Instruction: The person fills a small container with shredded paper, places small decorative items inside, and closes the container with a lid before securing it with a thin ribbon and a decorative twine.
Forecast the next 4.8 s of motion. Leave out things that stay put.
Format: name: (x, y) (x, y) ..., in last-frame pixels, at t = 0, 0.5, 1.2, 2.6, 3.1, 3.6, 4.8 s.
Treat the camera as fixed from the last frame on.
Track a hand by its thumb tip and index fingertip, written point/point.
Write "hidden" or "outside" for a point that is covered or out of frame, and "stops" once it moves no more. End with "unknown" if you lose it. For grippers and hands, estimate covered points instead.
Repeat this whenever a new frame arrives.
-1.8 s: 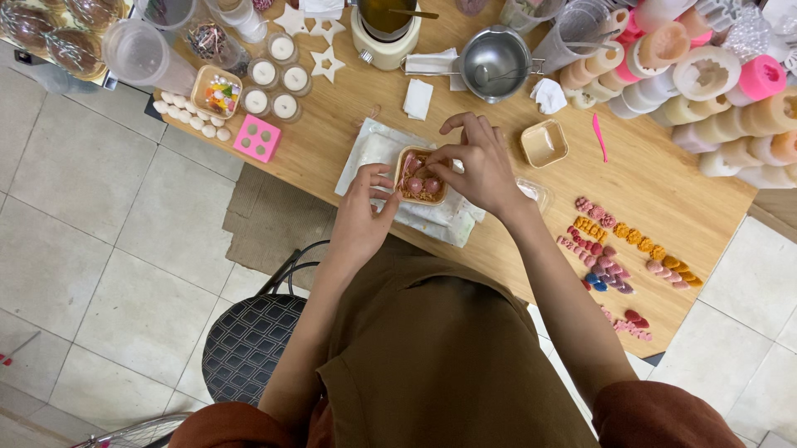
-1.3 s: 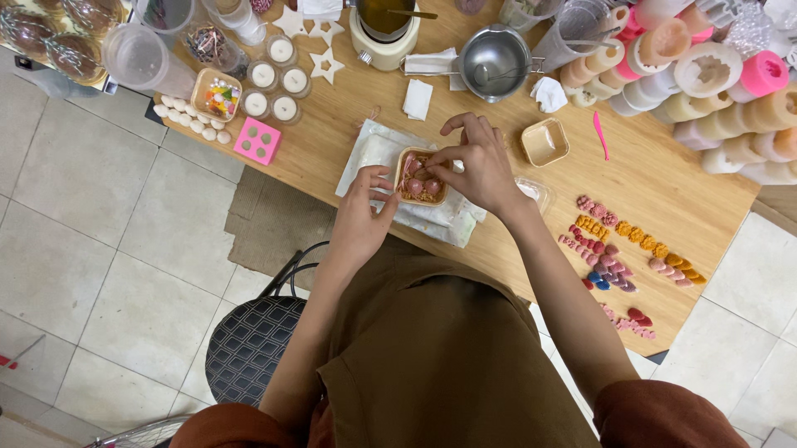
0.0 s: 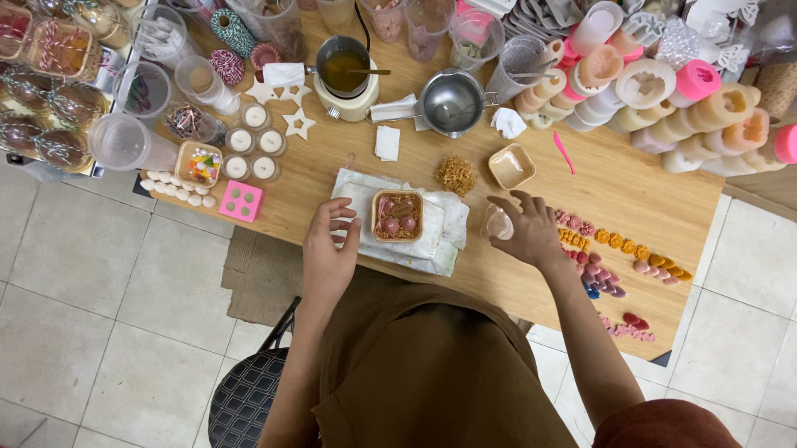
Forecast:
clear square plastic lid: (499, 223) (436, 203) (394, 211) (388, 210) (389, 211) (389, 210) (408, 220)
left hand: (357, 222)/(348, 202) (359, 215)/(356, 205) (366, 217)/(371, 208) (363, 212)/(371, 205) (372, 232)/(370, 211) (370, 230)/(364, 220) (390, 257)/(378, 244)
right hand: (496, 242)/(495, 199) (448, 219)/(466, 203) (408, 244)/(400, 186) (396, 239)/(387, 184) (396, 239)/(387, 185) (397, 240)/(387, 185) (445, 246)/(444, 208)

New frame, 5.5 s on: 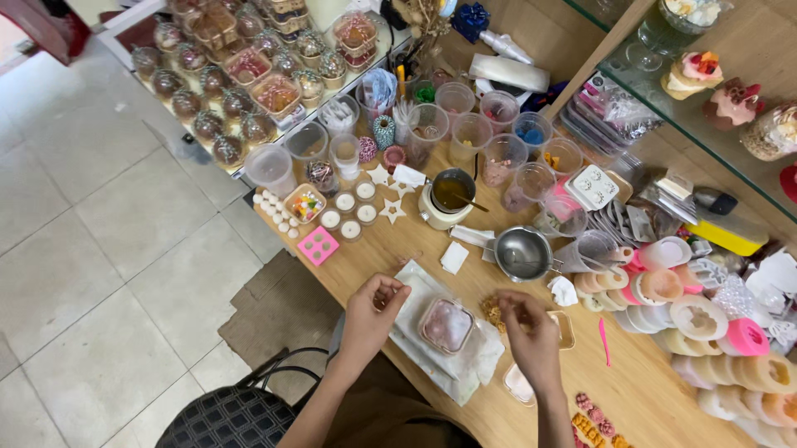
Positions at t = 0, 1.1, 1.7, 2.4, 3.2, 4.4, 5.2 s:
thin brown ribbon: hidden (421, 102) (418, 180) (482, 263) (481, 306) (473, 281) (502, 335)
left hand: (407, 288)/(401, 290) (395, 125)/(417, 150) (434, 107)/(436, 106) (407, 104)/(413, 114) (484, 289)/(512, 313) (447, 271)/(466, 280) (391, 201)/(399, 205)
right hand: (502, 305)/(499, 294) (434, 107)/(433, 103) (414, 235)/(423, 226) (569, 400)/(571, 386) (480, 327)/(493, 311) (511, 286)/(539, 298) outside

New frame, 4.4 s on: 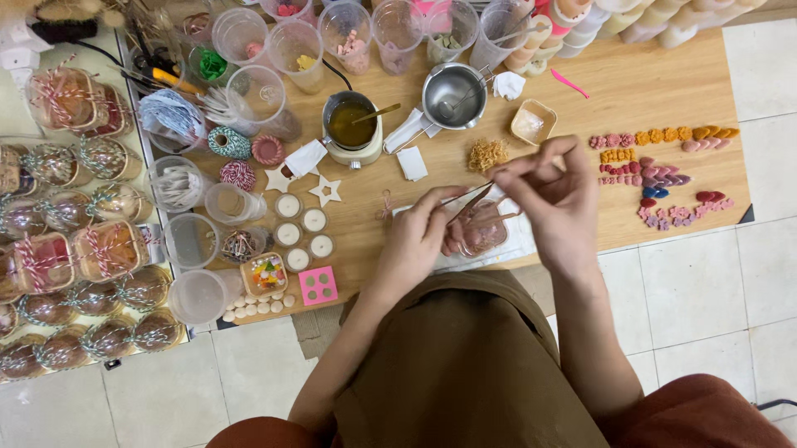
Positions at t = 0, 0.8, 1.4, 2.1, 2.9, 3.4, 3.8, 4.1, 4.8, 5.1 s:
thin brown ribbon: (473, 202) (527, 194) (547, 241) (581, 283) (476, 184) (477, 168) (446, 177) (440, 195) (453, 160) (456, 185)
left hand: (444, 213)/(463, 200) (341, 228)/(351, 222) (412, 217)/(432, 214) (444, 302)/(450, 310) (489, 212)/(483, 206) (510, 210)/(506, 209) (476, 227)/(473, 219) (457, 231)/(454, 223) (456, 211)/(452, 205) (470, 217)/(461, 213)
right hand: (507, 176)/(539, 161) (699, 180)/(717, 189) (681, 261)/(697, 271) (728, 254)/(752, 265) (503, 235)/(495, 249) (517, 240)/(501, 248) (480, 251)/(475, 265) (473, 254)/(474, 246) (463, 243)/(462, 249) (483, 241)/(475, 260)

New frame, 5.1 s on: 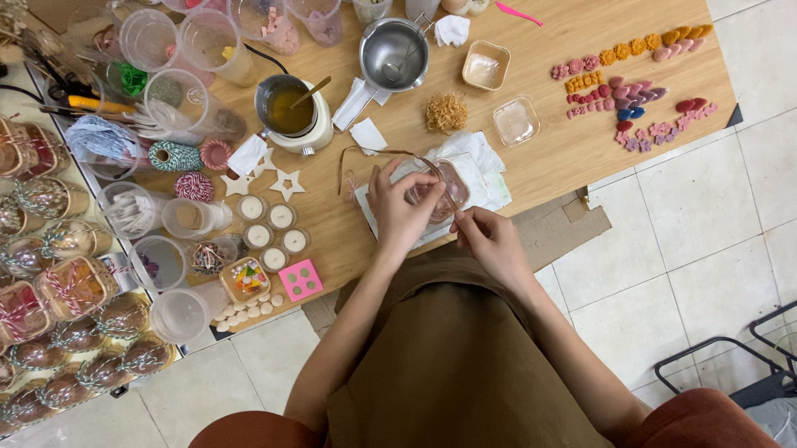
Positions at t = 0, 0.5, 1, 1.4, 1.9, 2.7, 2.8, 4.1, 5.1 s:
small tan container with pink decorations: (438, 190) (438, 190) (455, 190) (464, 183) (476, 227) (474, 261) (474, 263) (407, 226) (436, 206)
clear square plastic lid: (438, 189) (438, 189) (455, 188) (464, 182) (476, 226) (474, 260) (474, 262) (407, 225) (436, 205)
thin brown ribbon: (421, 159) (426, 160) (437, 164) (441, 165) (455, 198) (466, 222) (465, 221) (412, 205) (442, 200)
left hand: (442, 190)/(434, 187) (441, 191)/(417, 179) (450, 190)/(419, 181) (448, 184)/(418, 172) (460, 227)/(440, 191) (464, 259)/(452, 192) (467, 260)/(475, 212) (411, 220)/(408, 173) (394, 191)/(396, 195)
right hand: (459, 214)/(455, 233) (456, 216)/(456, 234) (464, 214)/(461, 227) (474, 223)/(465, 231) (477, 231)/(466, 214) (470, 177)/(461, 167) (454, 172)/(444, 162) (463, 216)/(454, 218) (472, 197)/(474, 212)

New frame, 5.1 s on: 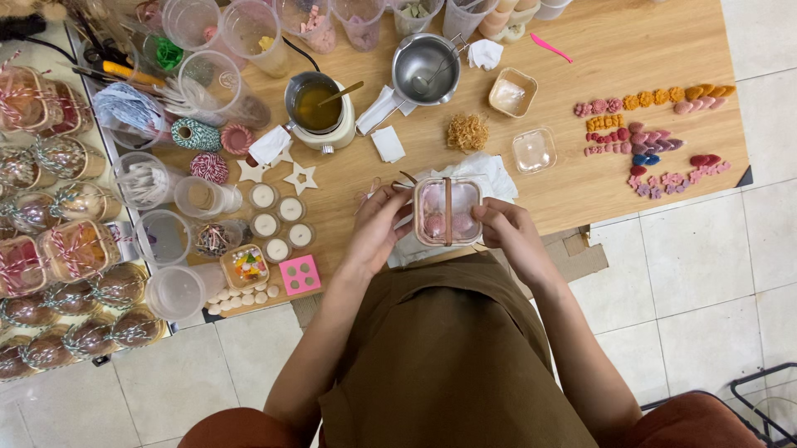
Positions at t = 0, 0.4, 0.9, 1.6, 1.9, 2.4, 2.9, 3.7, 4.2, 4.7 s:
small tan container with pink decorations: (447, 212) (452, 210) (455, 211) (437, 215) (431, 209) (438, 213) (443, 212) stops
clear square plastic lid: (447, 210) (452, 208) (455, 210) (437, 214) (431, 208) (438, 212) (443, 211) stops
thin brown ribbon: (448, 209) (457, 207) (457, 211) (435, 214) (429, 206) (439, 207) (440, 211) (439, 208) (438, 210) (444, 211)
left hand: (403, 193)/(403, 197) (396, 207)/(396, 210) (404, 244)/(401, 244) (407, 244)/(395, 245) (427, 228)/(405, 214) (432, 226)/(405, 193) (443, 250)/(407, 170) (450, 239)/(430, 182) (448, 244)/(418, 170) (441, 251)/(434, 177)
right hand: (478, 210)/(478, 225) (487, 207)/(469, 209) (485, 201)/(484, 220) (462, 211)/(451, 215) (452, 205)/(451, 206) (500, 189)/(511, 185) (478, 207)/(478, 190) (479, 205)/(485, 203) (481, 208)/(485, 207) (477, 203)/(481, 198)

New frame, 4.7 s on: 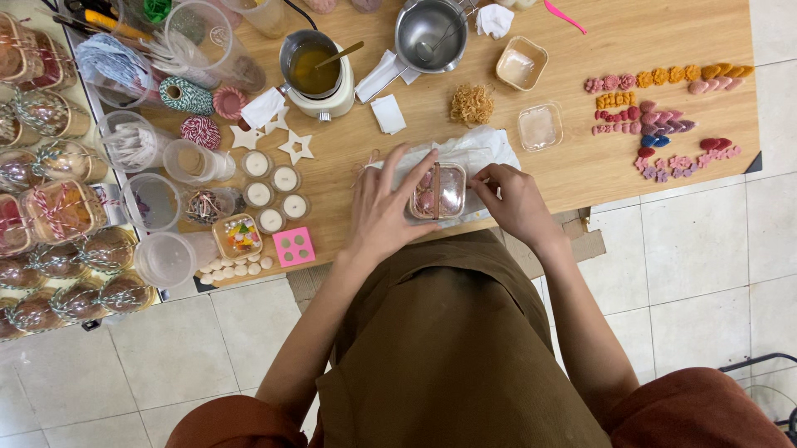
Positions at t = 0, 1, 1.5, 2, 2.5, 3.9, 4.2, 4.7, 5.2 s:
left hand: (432, 232)/(426, 154) (449, 221)/(424, 155) (449, 229)/(410, 145) (392, 227)/(371, 225) (445, 229)/(437, 220) (434, 198)/(431, 192) (434, 213)/(431, 210) (421, 228)/(413, 235) (407, 243)/(401, 242)
right hand: (472, 183)/(477, 178) (474, 199)/(476, 194) (488, 187)/(493, 181) (513, 190)/(515, 170) (483, 221)/(489, 196) (458, 230)/(458, 219) (472, 181)/(462, 162) (469, 186)/(471, 184) (481, 140)/(484, 144)

